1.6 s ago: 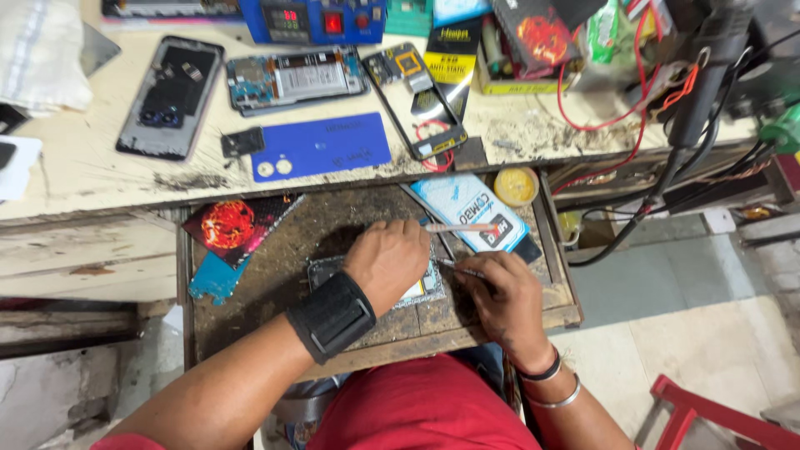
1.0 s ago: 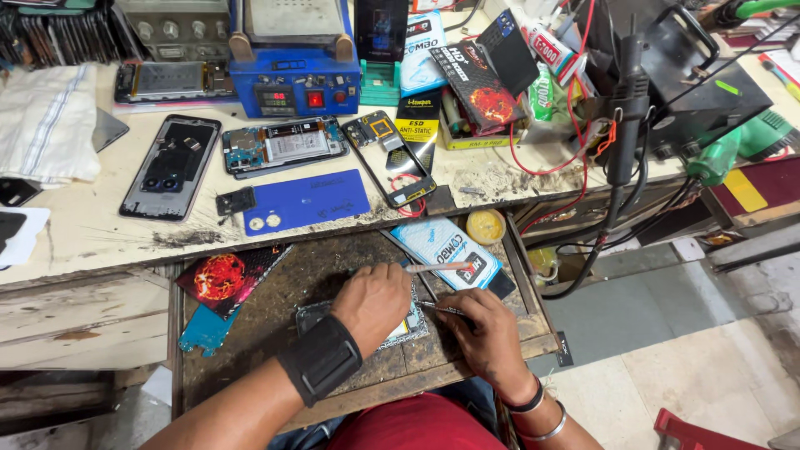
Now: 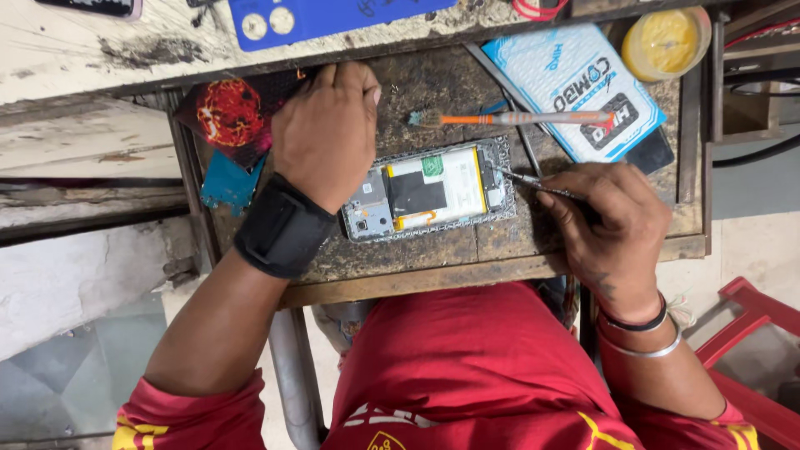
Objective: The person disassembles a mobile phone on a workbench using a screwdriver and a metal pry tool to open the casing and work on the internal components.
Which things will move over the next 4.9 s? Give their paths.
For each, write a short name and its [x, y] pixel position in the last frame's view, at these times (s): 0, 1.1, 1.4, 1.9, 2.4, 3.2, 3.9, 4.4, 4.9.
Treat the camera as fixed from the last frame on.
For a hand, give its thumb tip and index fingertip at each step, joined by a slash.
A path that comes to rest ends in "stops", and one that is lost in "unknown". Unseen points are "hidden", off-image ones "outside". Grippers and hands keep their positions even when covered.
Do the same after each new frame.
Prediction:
opened phone with exposed battery: [428, 190] [414, 186] [413, 184] [410, 185] [413, 183] [417, 187] stops
thin metal precision screwdriver: [545, 188] [471, 221] [429, 228] [408, 230] hidden hidden hidden hidden hidden
left hand: [370, 97]/[361, 98] [387, 244]/[367, 142] [387, 238]/[366, 147] [385, 237]/[368, 153] [383, 235]/[369, 157] [384, 232]/[375, 166] [382, 234]/[375, 169] stops
right hand: [543, 196]/[554, 184] [493, 227]/[493, 212] [452, 238]/[419, 221] [426, 241]/[402, 222] [433, 238]/[416, 223] [432, 232]/[421, 235] [414, 243]/[409, 239] [414, 249]/[394, 239] [416, 251]/[398, 243]

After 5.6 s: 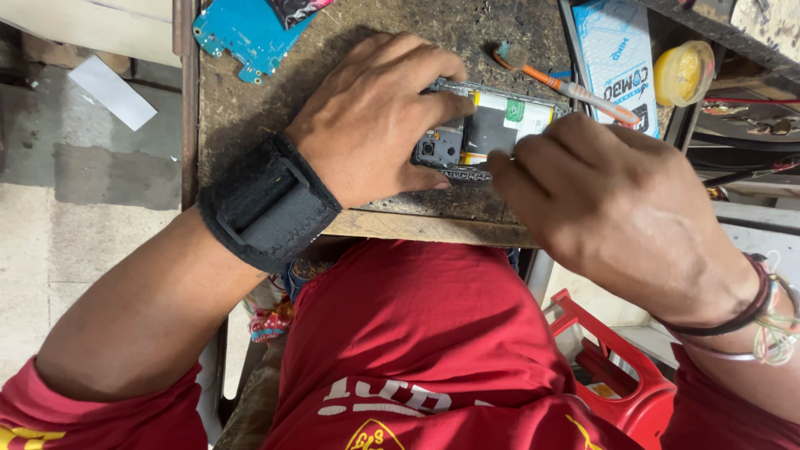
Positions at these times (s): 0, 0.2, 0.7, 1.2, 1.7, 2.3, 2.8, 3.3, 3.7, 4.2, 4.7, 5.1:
thin metal precision screwdriver: [498, 159] [509, 170] [523, 153] [542, 148] [567, 155] [550, 149] [545, 152] [543, 151] [544, 146] [538, 148] [554, 149] [553, 146]
left hand: [437, 180]/[455, 107] [447, 181]/[461, 102] [429, 156]/[433, 155] [451, 181]/[445, 171] [462, 181]/[455, 166] [469, 143]/[468, 132] outside outside outside outside outside outside
right hand: [535, 183]/[508, 160] [537, 204]/[501, 179] [540, 165]/[546, 153] [545, 161]/[559, 144] [553, 167]/[571, 145] [545, 162]/[561, 143] [541, 164]/[559, 144] [540, 160]/[559, 142] [535, 154]/[557, 140] [532, 157]/[552, 140] [545, 157]/[566, 139] [544, 156]/[568, 136]

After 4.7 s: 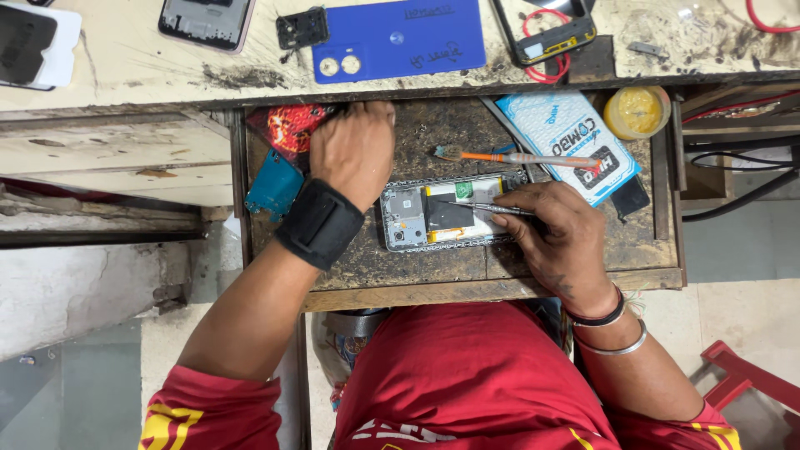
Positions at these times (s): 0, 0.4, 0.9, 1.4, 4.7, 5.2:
left hand: [383, 117]/[373, 121] [378, 124]/[369, 127] [369, 134]/[363, 129] [379, 140]/[385, 127] unknown
right hand: [497, 216]/[504, 201] [498, 215]/[506, 198] [499, 215]/[507, 197] [499, 214]/[506, 196] [513, 220]/[523, 199] [514, 221]/[523, 200]

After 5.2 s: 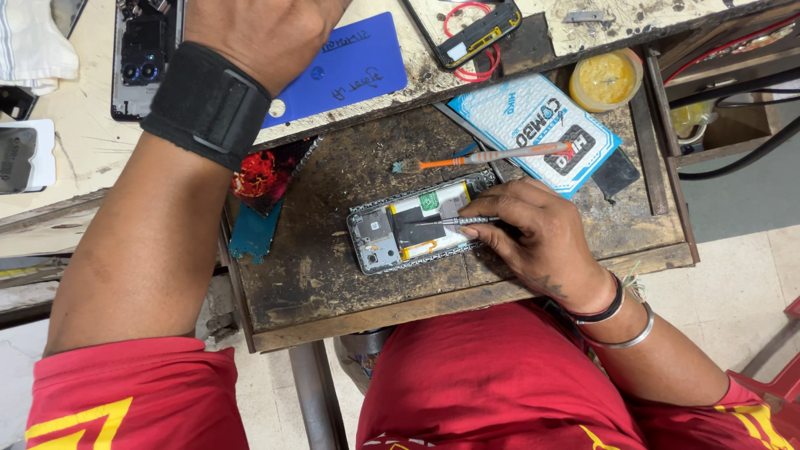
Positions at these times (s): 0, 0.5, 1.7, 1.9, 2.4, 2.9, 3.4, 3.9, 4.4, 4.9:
thin metal precision screwdriver: [464, 220] [464, 219] [383, 231] [375, 231] [367, 232] hidden hidden hidden hidden hidden
right hand: [466, 232]/[470, 211] [467, 230]/[470, 210] [407, 232]/[384, 226] [391, 232]/[372, 225] [378, 234]/[366, 227] [383, 231]/[377, 210] [372, 240]/[373, 221] [391, 238]/[383, 232] [387, 239]/[381, 233] [379, 235]/[366, 230]

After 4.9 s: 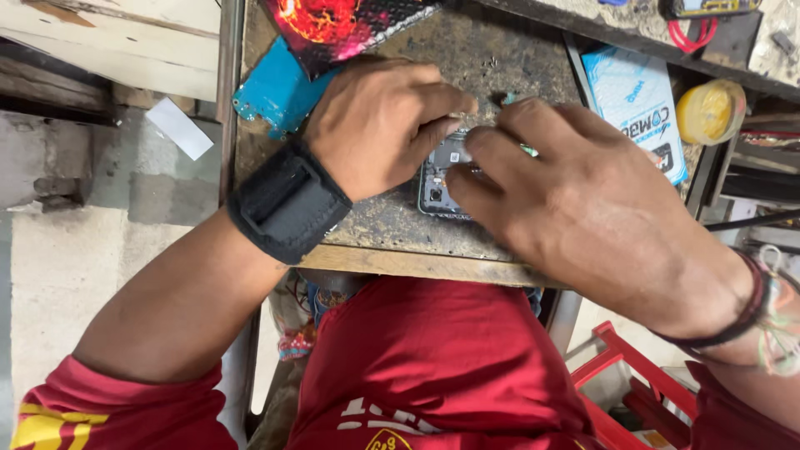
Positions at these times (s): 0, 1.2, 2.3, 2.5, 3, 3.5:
thin metal precision screwdriver: hidden [499, 136] hidden hidden [478, 143] [512, 147]
left hand: [451, 120]/[467, 99] [439, 118]/[454, 106] [427, 132]/[437, 117] [424, 130]/[433, 117] [434, 125]/[453, 114] [437, 129]/[449, 117]
right hand: [502, 183]/[490, 169] [517, 141]/[498, 127] [491, 159]/[483, 144] [481, 154]/[476, 142] [502, 151]/[491, 139] [514, 157]/[525, 135]

